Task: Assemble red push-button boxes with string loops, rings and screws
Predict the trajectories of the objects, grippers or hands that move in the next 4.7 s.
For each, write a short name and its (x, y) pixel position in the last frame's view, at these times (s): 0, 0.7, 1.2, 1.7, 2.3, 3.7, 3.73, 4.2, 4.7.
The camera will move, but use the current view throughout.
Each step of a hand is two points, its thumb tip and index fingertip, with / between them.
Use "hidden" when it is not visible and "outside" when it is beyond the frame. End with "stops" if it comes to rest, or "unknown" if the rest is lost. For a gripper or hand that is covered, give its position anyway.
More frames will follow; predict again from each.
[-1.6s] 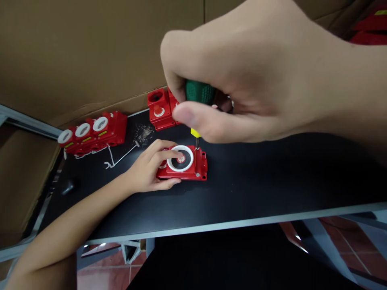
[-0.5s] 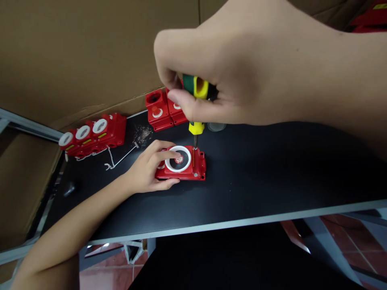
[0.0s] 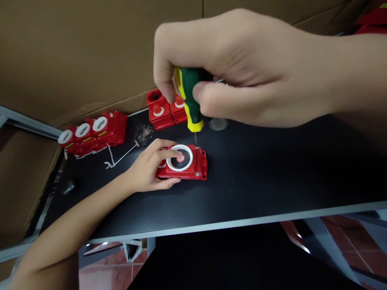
green and yellow screwdriver: (191, 100) (191, 93) (195, 92) (196, 96) (196, 92) (194, 85) (195, 85) (192, 117) hidden
right hand: (203, 82)/(161, 96) (194, 111)/(153, 73) (168, 111)/(174, 85) (207, 96)/(150, 86) (194, 127)/(185, 122) (185, 136)/(179, 131) (186, 136)/(179, 131) (196, 147)/(204, 145) unknown

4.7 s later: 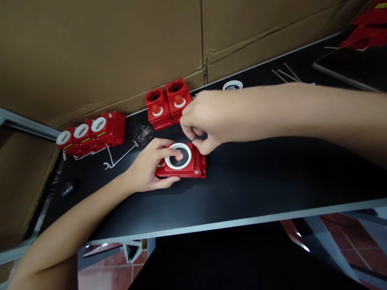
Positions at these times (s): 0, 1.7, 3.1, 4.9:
green and yellow screwdriver: hidden (231, 88) (201, 110) (206, 114)
red push-button box with white ring: (181, 162) (183, 159) (184, 156) (184, 155)
small silver screw: (196, 172) (196, 172) (200, 161) (202, 158)
left hand: (179, 179)/(181, 155) (174, 174)/(183, 151) (176, 172)/(184, 147) (176, 171)/(184, 147)

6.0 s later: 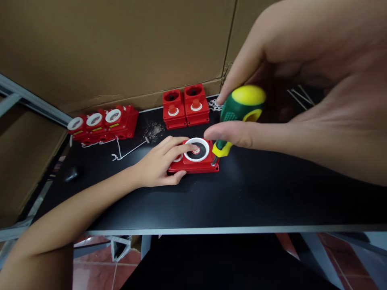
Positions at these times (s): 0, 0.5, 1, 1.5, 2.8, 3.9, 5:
green and yellow screwdriver: (236, 117) (227, 116) (220, 115) (215, 114) (234, 118) (226, 115) (219, 118)
small silver screw: (213, 164) (214, 163) (216, 162) (217, 162) (230, 158) (223, 160) (227, 159)

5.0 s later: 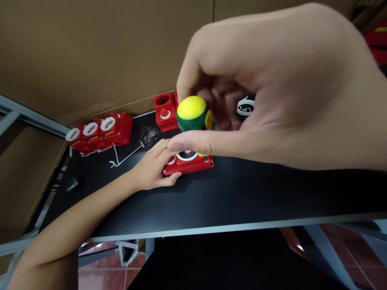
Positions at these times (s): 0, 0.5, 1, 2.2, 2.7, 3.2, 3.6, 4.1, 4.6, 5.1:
green and yellow screwdriver: (195, 122) (197, 118) hidden (210, 116) (213, 116) (207, 120) (209, 109) (202, 114) (206, 106) (209, 120)
right hand: (177, 118)/(188, 109) (205, 87)/(189, 90) unknown

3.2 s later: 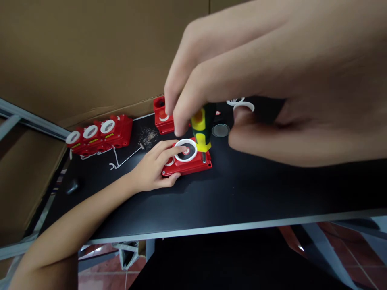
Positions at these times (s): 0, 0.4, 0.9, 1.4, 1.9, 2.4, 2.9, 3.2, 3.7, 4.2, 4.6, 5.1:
green and yellow screwdriver: (203, 122) (206, 111) (199, 116) (204, 108) (205, 122) (204, 109) (213, 111) (210, 109) (213, 109) (210, 120) (210, 107) (216, 114)
right hand: (240, 108)/(186, 128) (178, 109)/(196, 66) (212, 102)/(182, 104) (178, 107)/(200, 72) (223, 104)/(201, 127) (176, 118)/(189, 82) (209, 122)/(188, 112) (185, 130)/(186, 103) (187, 100)/(213, 88) (202, 117)/(207, 122) (190, 115)/(206, 88) (210, 128)/(183, 120)

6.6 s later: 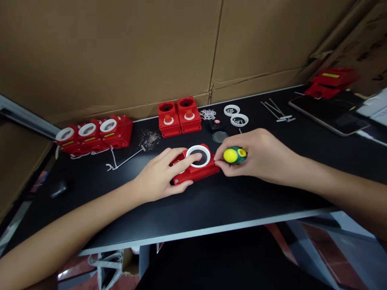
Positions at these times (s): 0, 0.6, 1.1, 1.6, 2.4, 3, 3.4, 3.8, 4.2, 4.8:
green and yellow screwdriver: (235, 155) (255, 120) (267, 124) (240, 156) (276, 110) (258, 121) (254, 131) (251, 126) (256, 126) (252, 125)
red push-button box with white ring: (195, 165) (194, 165) (193, 168) (182, 155) (199, 174) (201, 178) stops
small silver screw: (215, 162) (233, 143) (245, 129) (245, 129) hidden hidden hidden hidden hidden hidden
small silver screw: hidden (176, 181) (176, 181) (176, 181) (176, 181) (219, 164) stops
left hand: (189, 180)/(200, 156) (179, 182)/(186, 145) (174, 180)/(184, 161) (177, 197)/(176, 203) (188, 192)/(197, 167) (184, 191)/(197, 173) (186, 192)/(198, 173) (186, 192)/(197, 173) (189, 199)/(197, 173) (189, 200)/(197, 174)
right hand: (219, 162)/(218, 163) (249, 129)/(253, 128) (250, 139)/(253, 142) (234, 168)/(204, 149) (274, 115)/(245, 122) (233, 148)/(231, 144) (230, 160)/(232, 145) (227, 161)/(231, 143) (230, 163)/(242, 141) (229, 160)/(242, 147)

